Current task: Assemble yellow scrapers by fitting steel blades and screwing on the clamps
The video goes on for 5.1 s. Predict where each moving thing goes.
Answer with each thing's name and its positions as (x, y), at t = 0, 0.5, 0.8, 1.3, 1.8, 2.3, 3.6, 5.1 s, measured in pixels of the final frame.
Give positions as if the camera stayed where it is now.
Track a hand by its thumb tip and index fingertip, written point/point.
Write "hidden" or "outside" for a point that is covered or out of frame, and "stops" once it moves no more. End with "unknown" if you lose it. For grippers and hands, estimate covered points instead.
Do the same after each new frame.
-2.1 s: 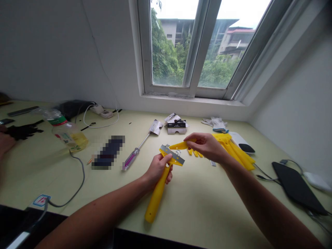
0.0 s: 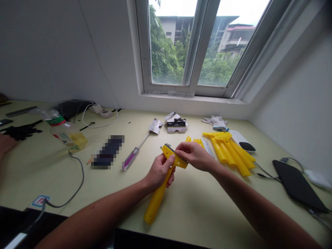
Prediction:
yellow scraper handle with steel blade: (160, 187) (160, 187) (154, 171) (151, 166) (152, 167) (152, 168) (155, 178) (156, 180)
yellow clamp plate: (174, 157) (174, 157) (161, 144) (155, 140) (156, 141) (158, 141) (160, 147) (174, 158)
left hand: (174, 155)/(173, 162) (176, 156)/(173, 161) (165, 145)/(162, 150) (159, 140)/(157, 144) (160, 141)/(158, 145) (161, 141)/(159, 145) (169, 148)/(166, 154) (176, 157)/(173, 163)
right hand: (176, 153)/(176, 156) (179, 149)/(179, 154) (184, 147)/(180, 148) (175, 146)/(173, 147) (178, 150)/(176, 153) (182, 147)/(178, 148) (165, 146)/(165, 148) (170, 153)/(166, 151)

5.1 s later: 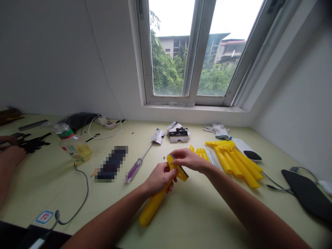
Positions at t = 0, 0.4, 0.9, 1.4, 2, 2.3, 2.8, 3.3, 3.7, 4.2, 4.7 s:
yellow scraper handle with steel blade: (161, 193) (161, 194) (160, 194) (161, 194) (160, 194) (161, 194) (175, 171) (176, 170) (159, 154) (157, 174) (157, 180)
yellow clamp plate: (177, 169) (178, 171) (177, 170) (178, 172) (177, 169) (179, 172) (181, 169) (181, 171) (165, 147) (165, 148) (166, 150)
left hand: (180, 168)/(177, 174) (181, 170)/(179, 177) (180, 169)/(178, 176) (180, 169)/(177, 175) (180, 170)/(178, 175) (181, 172)/(178, 176) (175, 177)/(180, 160) (172, 175)/(178, 161) (165, 155)/(162, 144) (172, 159)/(169, 151) (170, 160)/(167, 160)
right hand: (174, 163)/(169, 162) (170, 165)/(170, 162) (170, 165)/(166, 158) (172, 164)/(171, 165) (171, 163)/(167, 154) (173, 164)/(167, 158) (177, 160)/(173, 148) (179, 154)/(174, 143) (175, 155)/(172, 154) (175, 156)/(176, 158) (180, 146)/(180, 147)

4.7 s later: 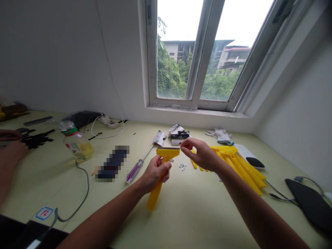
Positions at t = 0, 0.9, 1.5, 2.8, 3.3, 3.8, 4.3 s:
yellow scraper handle with steel blade: (158, 183) (165, 157) (168, 161) (172, 165) (172, 166) (168, 167) (161, 176)
yellow clamp plate: (168, 152) (170, 155) (173, 159) (177, 164) (179, 165) (177, 160) (167, 149)
left hand: (172, 163)/(169, 162) (163, 162)/(165, 150) (168, 166)/(168, 152) (171, 170)/(174, 159) (170, 169)/(176, 165) (173, 167)/(176, 155) (170, 158)/(168, 157)
right hand: (183, 149)/(183, 150) (182, 158)/(174, 159) (184, 154)/(181, 157) (177, 166)/(185, 169) (178, 168)/(186, 171) (184, 156)/(181, 160) (180, 152)/(177, 152)

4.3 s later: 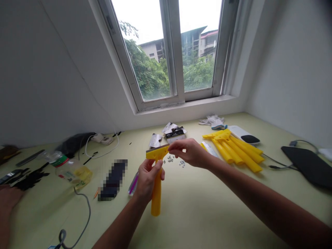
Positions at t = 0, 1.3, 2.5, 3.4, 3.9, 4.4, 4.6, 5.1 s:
yellow scraper handle with steel blade: (157, 181) (157, 185) (157, 186) (129, 166) (125, 166) (159, 189) stops
yellow clamp plate: (158, 152) (158, 155) (158, 157) (122, 145) (117, 142) (162, 157) stops
purple-handled screwdriver: (135, 181) (135, 181) (135, 181) (142, 164) (152, 160) (191, 138) (190, 139) (184, 141)
left hand: (162, 160)/(162, 159) (163, 162)/(165, 158) (164, 163)/(163, 161) (130, 148)/(125, 148) (126, 147)/(122, 147) (165, 162)/(163, 159) stops
right hand: (171, 152)/(169, 152) (169, 156)/(171, 156) (169, 158)/(169, 159) (144, 179)/(135, 176) (157, 159)/(152, 156) (204, 135)/(206, 127) (202, 135)/(204, 128) (200, 136)/(201, 129)

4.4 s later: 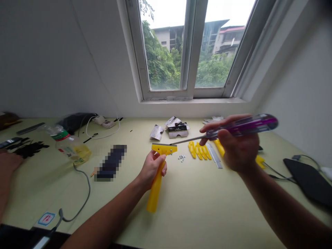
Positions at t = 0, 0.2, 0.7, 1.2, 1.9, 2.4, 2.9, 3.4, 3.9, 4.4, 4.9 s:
purple-handled screwdriver: (228, 130) (226, 131) (214, 133) (214, 133) (213, 134) (212, 135) (204, 152) (202, 154) (207, 134) (209, 128) (207, 128)
right hand: (220, 133)/(226, 124) (218, 133)/(223, 125) (214, 133)/(218, 126) (214, 134)/(218, 126) (214, 134)/(218, 126) (215, 135)/(220, 126) (203, 155)/(205, 143) (201, 156)/(205, 142) (217, 128)/(218, 123) (216, 116)/(215, 120) (217, 115)/(215, 119)

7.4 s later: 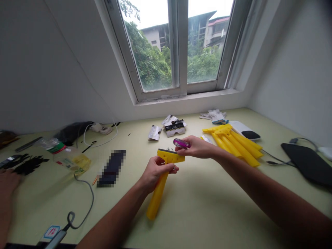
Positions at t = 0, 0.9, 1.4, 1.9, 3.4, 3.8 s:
yellow scraper handle with steel blade: (161, 184) (159, 185) (159, 184) (151, 174) (165, 163) (168, 163)
yellow clamp plate: (171, 157) (173, 159) (173, 159) (159, 151) (172, 160) (174, 161)
purple-handled screwdriver: (184, 145) (182, 147) (183, 148) (190, 167) (200, 176) (200, 176)
left hand: (176, 165)/(175, 161) (177, 168)/(176, 166) (176, 168)/(176, 166) (162, 155)/(162, 152) (166, 162)/(175, 153) (169, 165)/(175, 151)
right hand: (178, 153)/(180, 153) (179, 156)/(186, 156) (179, 156)/(186, 156) (176, 176)/(179, 173) (173, 153)/(177, 157) (174, 154)/(178, 158)

